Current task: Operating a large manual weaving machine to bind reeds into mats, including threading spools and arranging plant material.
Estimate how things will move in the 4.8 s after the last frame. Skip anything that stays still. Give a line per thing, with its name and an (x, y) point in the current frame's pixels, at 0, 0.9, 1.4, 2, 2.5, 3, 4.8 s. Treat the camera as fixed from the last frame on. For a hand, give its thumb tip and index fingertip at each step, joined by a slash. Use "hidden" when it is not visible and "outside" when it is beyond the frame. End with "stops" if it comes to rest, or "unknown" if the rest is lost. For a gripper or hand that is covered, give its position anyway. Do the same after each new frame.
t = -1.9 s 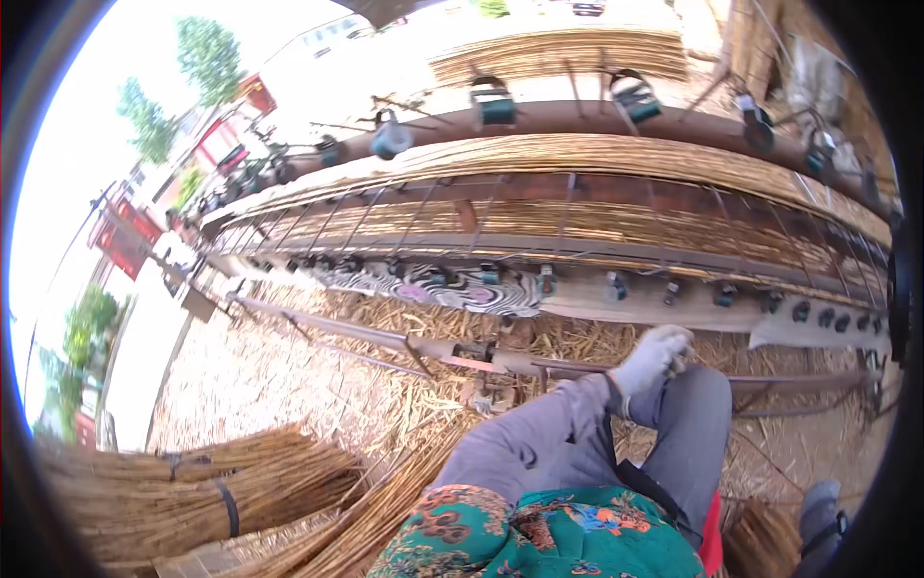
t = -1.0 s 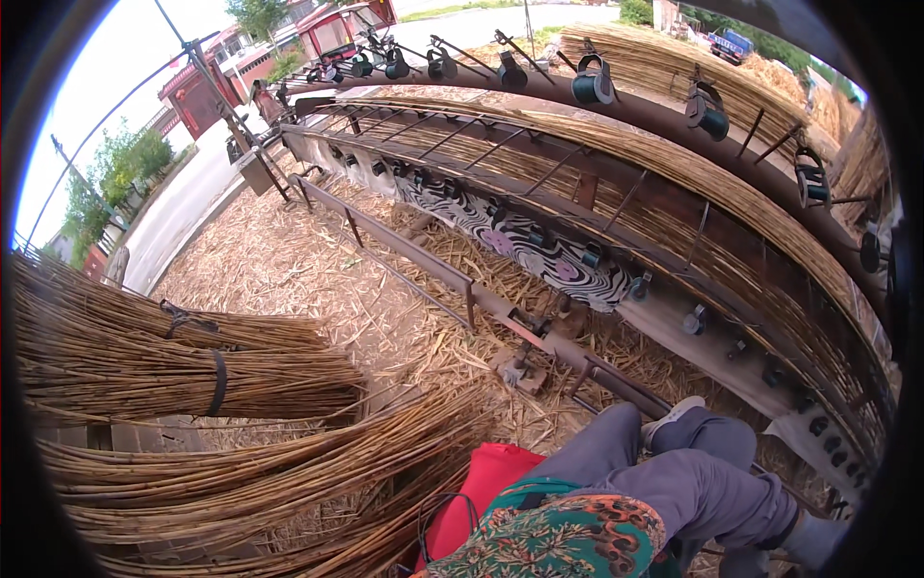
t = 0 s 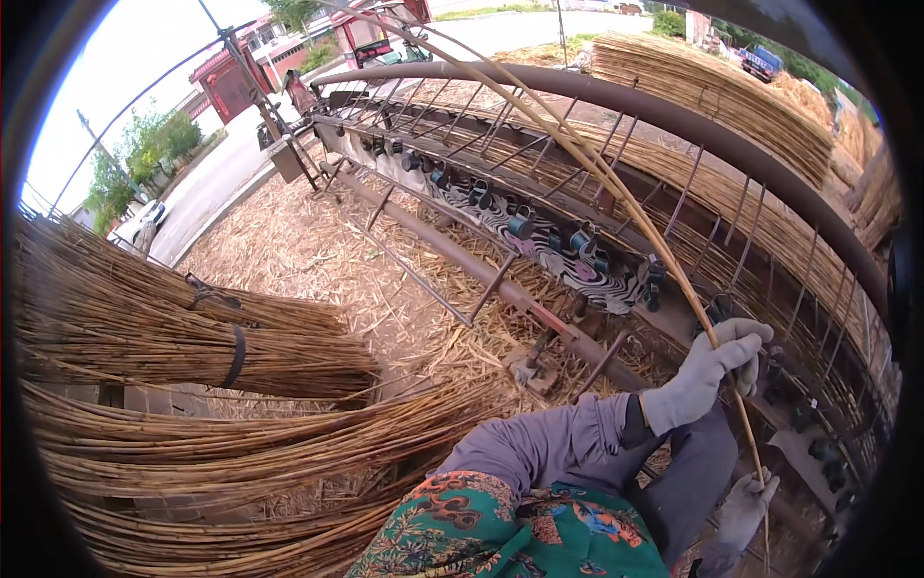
small bunch of long reeds: (696, 306) (625, 380) (700, 427) (804, 466) (818, 435) (837, 374) hidden
left hand: (748, 338)/(762, 334) (557, 296)/(573, 298) (580, 303)/(597, 313) (608, 328)/(616, 344) (774, 364)/(784, 369) (740, 249)/(748, 256) (716, 396)/(720, 396)
right hand: (772, 485)/(773, 465) (800, 517)/(805, 504) (827, 504)/(827, 494) unknown

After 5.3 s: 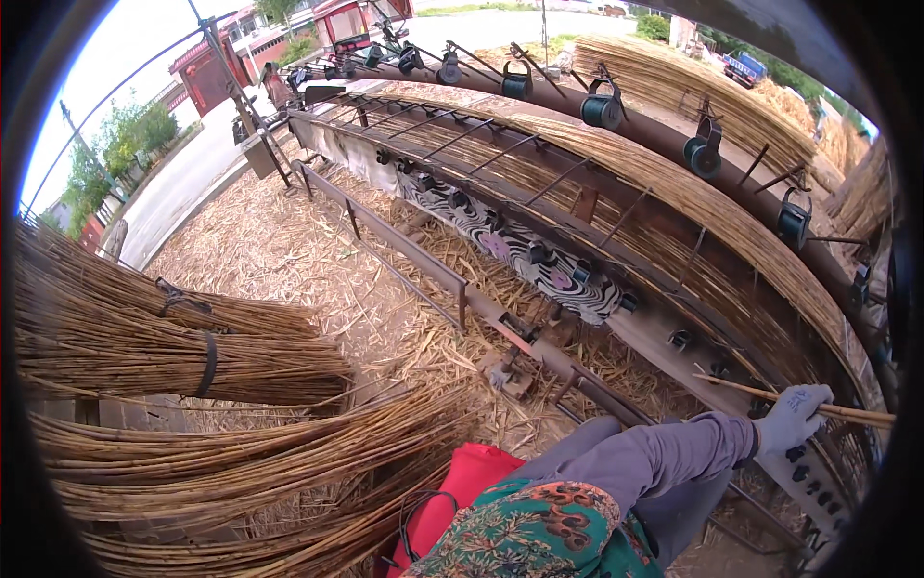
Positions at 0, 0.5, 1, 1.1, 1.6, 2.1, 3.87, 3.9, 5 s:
small bunch of long reeds: (852, 413) (707, 404) (624, 393) (615, 391) (531, 312) (430, 252) (352, 179) (350, 175) (353, 167)
left hand: (811, 430)/(820, 407) (615, 379)/(622, 355) (562, 378)/(564, 365) (544, 369)/(546, 359) (493, 301)/(492, 296) (360, 196)/(362, 189) (314, 74)/(314, 70) (311, 76)/(312, 73) (316, 131)/(320, 133)

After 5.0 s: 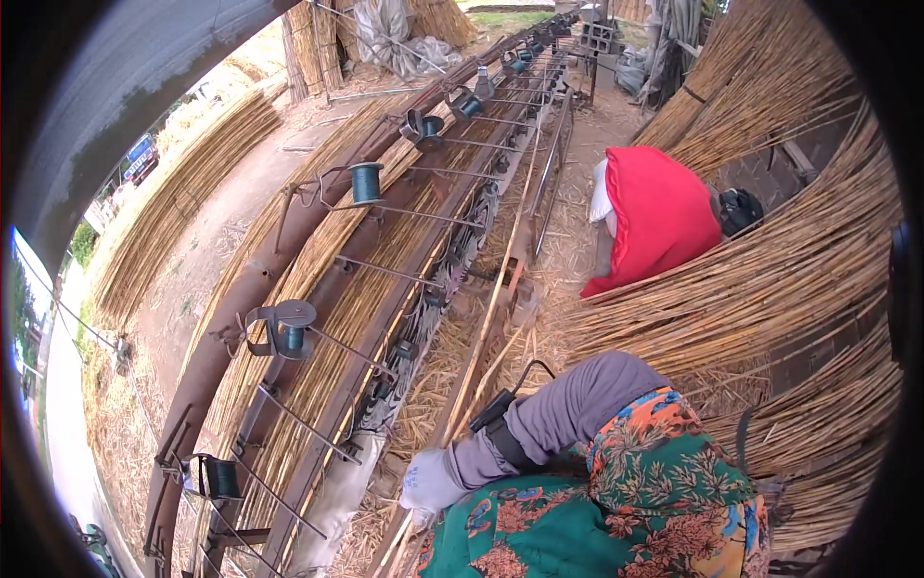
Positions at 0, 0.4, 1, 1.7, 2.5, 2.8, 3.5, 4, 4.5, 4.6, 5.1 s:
small bunch of long reeds: (469, 383) (456, 389) (506, 287) (435, 298) (395, 313) (369, 296) (371, 302) (284, 500) (282, 525) (265, 516) (213, 535)
small thread spool in metal bracket: hidden hidden hidden (319, 564) outside outside outside outside outside outside outside
left hand: outside outside outside (329, 555)/(319, 564) outside outside outside outside outside outside outside/(354, 576)
right hand: (421, 520)/(422, 495) (447, 438)/(437, 420) (523, 251)/(519, 248) (480, 147)/(472, 143) (421, 241)/(404, 250) (401, 230)/(392, 232) (409, 217)/(394, 218) (320, 434)/(276, 414) (321, 449)/(326, 441) (305, 450)/(314, 440) (251, 495)/(240, 494)

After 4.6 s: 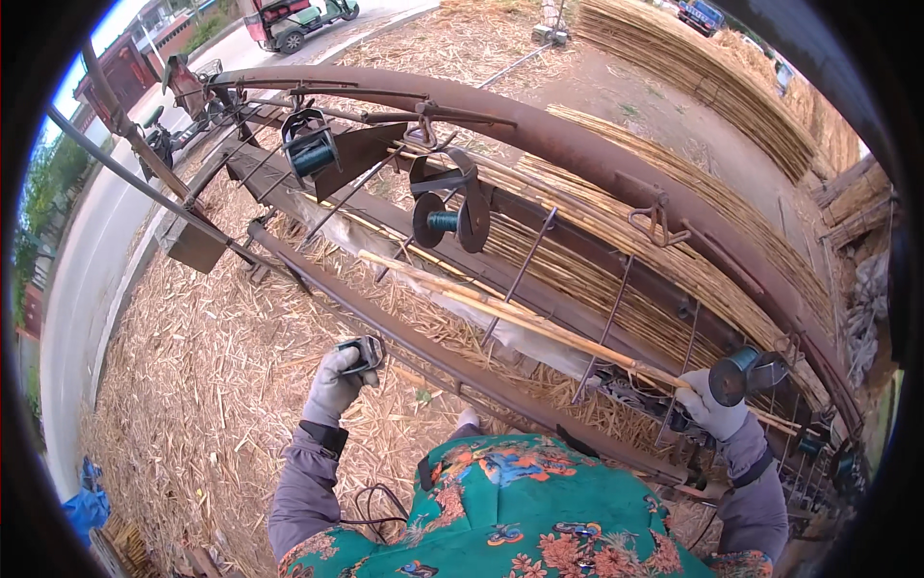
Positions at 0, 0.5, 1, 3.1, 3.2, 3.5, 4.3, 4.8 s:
small bunch of long reeds: (650, 373) (564, 317) stops
small thread spool in metal bracket: (361, 354) (432, 351) hidden hidden hidden hidden hidden hidden
left hand: (350, 348)/(368, 347) (437, 347)/(441, 350) (450, 302)/(453, 305) (492, 190)/(501, 194) (490, 191)/(499, 195) (494, 181)/(503, 178) stops
right hand: (679, 392)/(678, 393) (596, 285)/(594, 268) (578, 205)/(581, 203) (578, 192)/(584, 193) (578, 192)/(584, 193) (572, 189)/(579, 190) (518, 184)/(525, 181) (530, 190)/(536, 186)

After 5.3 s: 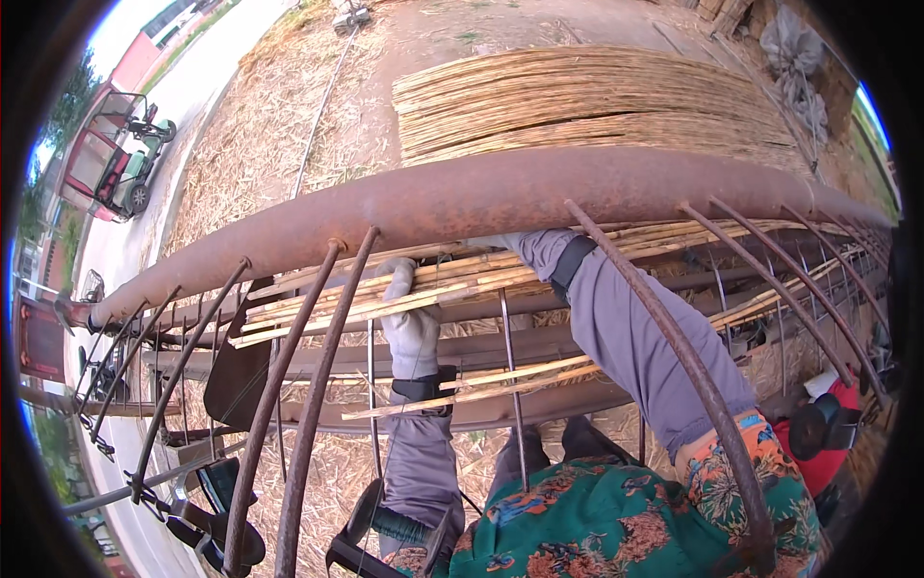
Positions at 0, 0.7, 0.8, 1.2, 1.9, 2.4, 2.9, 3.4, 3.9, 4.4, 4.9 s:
small bunch of long reeds: (575, 368) (575, 368) (575, 368) (575, 368) (575, 368) (575, 368) (575, 368) (575, 368) (575, 368) (575, 368) (632, 376)
small thread spool in metal bracket: hidden (463, 150) (455, 171) (423, 261) (431, 282) (453, 287) (396, 296) (431, 292) (472, 288) (474, 338) (475, 391)
left hand: (403, 274)/(407, 266) (396, 280)/(416, 264) (397, 283)/(412, 258) (404, 302)/(385, 265) (411, 300)/(411, 278) (411, 313)/(434, 305) (408, 315)/(343, 289) (459, 325)/(449, 311) (449, 358)/(419, 302) (371, 362)/(417, 323) (492, 436)/(491, 411)
right hand: (457, 236)/(459, 219) (468, 217)/(471, 211) (469, 215)/(472, 210) (447, 233)/(450, 232) (476, 261)/(481, 244) (462, 278)/(474, 283) (419, 283)/(438, 281) (487, 321)/(495, 308) (488, 280)/(496, 273) (440, 348)/(428, 324) (613, 402)/(593, 382)

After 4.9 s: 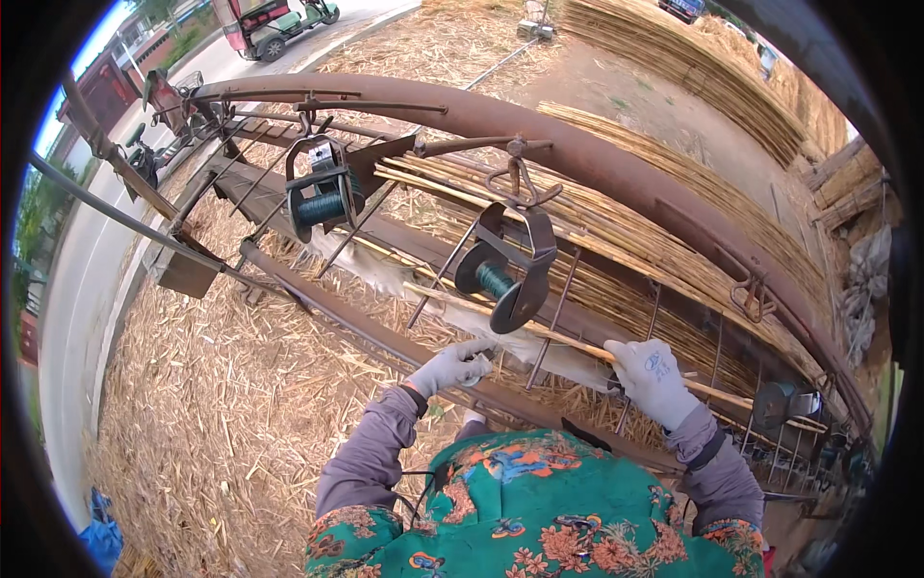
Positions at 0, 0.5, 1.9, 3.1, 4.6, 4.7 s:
small bunch of long reeds: (635, 366) (622, 336) (628, 365) (593, 279) (755, 363) (755, 363)
small thread spool in metal bracket: (323, 159) (323, 159) (356, 365) (424, 343) hidden hidden
left hand: (490, 373)/(499, 355) (396, 353)/(428, 326) (356, 357)/(365, 355) (424, 342)/(428, 340) (639, 354)/(644, 324) (638, 332)/(643, 299)
right hand: (615, 373)/(611, 344) (625, 348)/(626, 325) (654, 386)/(647, 374) (545, 252)/(548, 256) (742, 418)/(731, 414) (749, 406)/(739, 403)

